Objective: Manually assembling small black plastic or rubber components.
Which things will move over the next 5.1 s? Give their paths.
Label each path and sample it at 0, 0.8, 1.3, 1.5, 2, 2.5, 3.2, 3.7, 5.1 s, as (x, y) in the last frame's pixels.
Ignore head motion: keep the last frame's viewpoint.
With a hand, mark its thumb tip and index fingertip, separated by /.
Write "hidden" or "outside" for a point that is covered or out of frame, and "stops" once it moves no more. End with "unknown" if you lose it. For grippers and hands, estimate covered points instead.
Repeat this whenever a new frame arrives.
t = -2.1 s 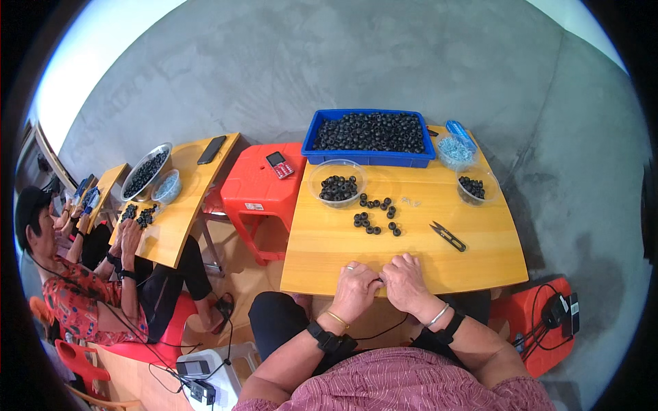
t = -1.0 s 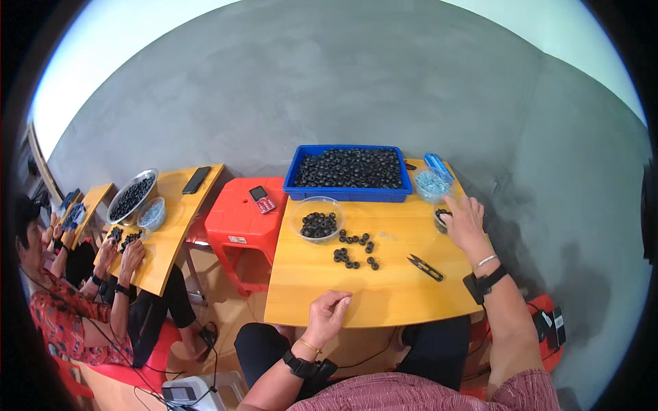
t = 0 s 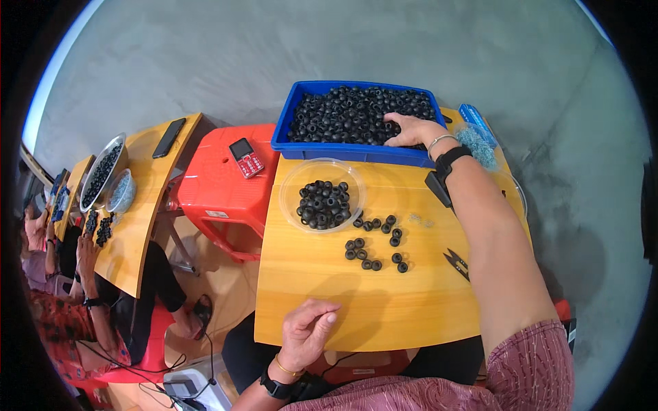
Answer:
handful of black ring parts: hidden (411, 116) (427, 168) (402, 264) (382, 299) stops
left hand: (334, 316)/(337, 311) (354, 321)/(345, 293) (373, 317)/(329, 270) (380, 312)/(330, 265) (386, 293)/(346, 254) (388, 291)/(345, 253) (388, 285)/(342, 250) (388, 277)/(343, 244) (358, 325)/(370, 311)
right hand: (388, 150)/(389, 118) (401, 118)/(407, 119) (415, 139)/(420, 145) (390, 221)/(395, 226) (366, 264)/(374, 265) (391, 254)/(388, 235) (415, 258)/(404, 254) (430, 234)/(427, 227) (456, 283)/(459, 271)

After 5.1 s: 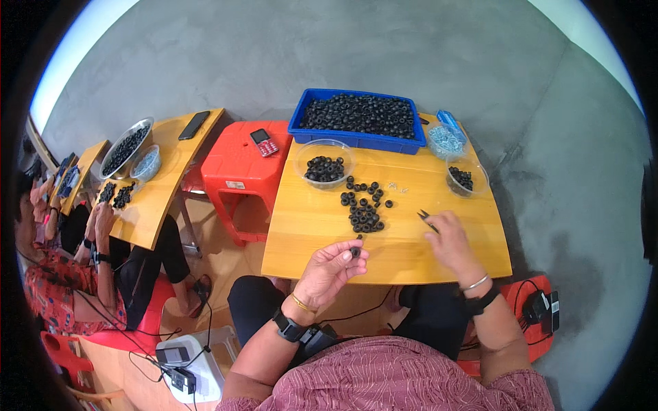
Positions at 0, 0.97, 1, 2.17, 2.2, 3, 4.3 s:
black round cap: (355, 252) (370, 269) (371, 269) (362, 273) (361, 272) (360, 265) (375, 270)
tiny clear insert: (404, 189) (404, 189) (404, 189) (404, 189) (404, 189) (412, 198) (404, 260)
left hand: (349, 253)/(359, 244) (366, 278)/(370, 261) (367, 280)/(371, 262) (365, 278)/(367, 276) (364, 276)/(365, 275) (361, 269)/(362, 267) (367, 272)/(378, 265)
right hand: (430, 235)/(432, 225) (387, 274)/(386, 262) (387, 275)/(386, 262) (414, 220)/(414, 217) (419, 212)/(418, 209) (413, 202)/(413, 198) (411, 260)/(398, 249)

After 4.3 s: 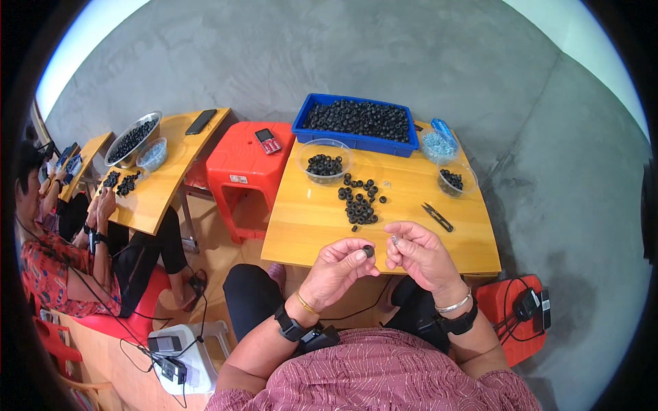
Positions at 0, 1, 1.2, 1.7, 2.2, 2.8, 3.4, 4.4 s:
black round cap: (368, 251) (370, 251) (371, 252) (369, 258) hidden hidden (345, 249) (363, 256)
tiny clear insert: (395, 239) (381, 246) (378, 248) hidden hidden hidden hidden hidden
right hand: (401, 241)/(389, 231) (390, 243)/(386, 241) (387, 245)/(384, 243) (381, 259)/(378, 254) (363, 271)/(357, 252) (384, 202)/(382, 199) (378, 204)/(377, 200) (385, 252)/(379, 251)

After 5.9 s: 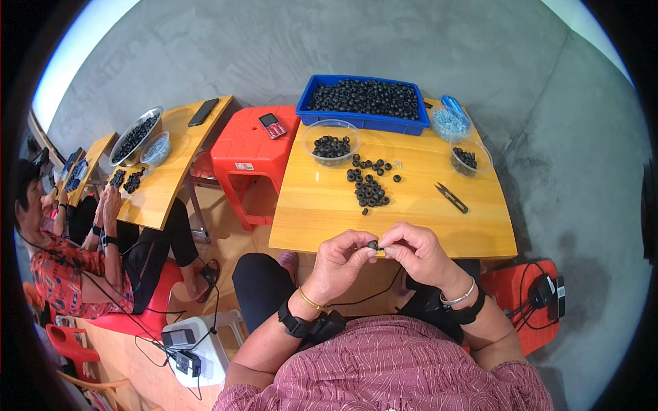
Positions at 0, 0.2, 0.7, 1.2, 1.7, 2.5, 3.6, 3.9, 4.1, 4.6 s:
right hand: (388, 248)/(384, 245) (389, 248)/(386, 246) (394, 246)/(392, 244) (392, 248)/(390, 245) (399, 243)/(395, 238) (394, 250)/(392, 247) (389, 255)/(388, 254) (387, 250)/(388, 251) (386, 249)/(386, 251) (384, 249)/(383, 246)

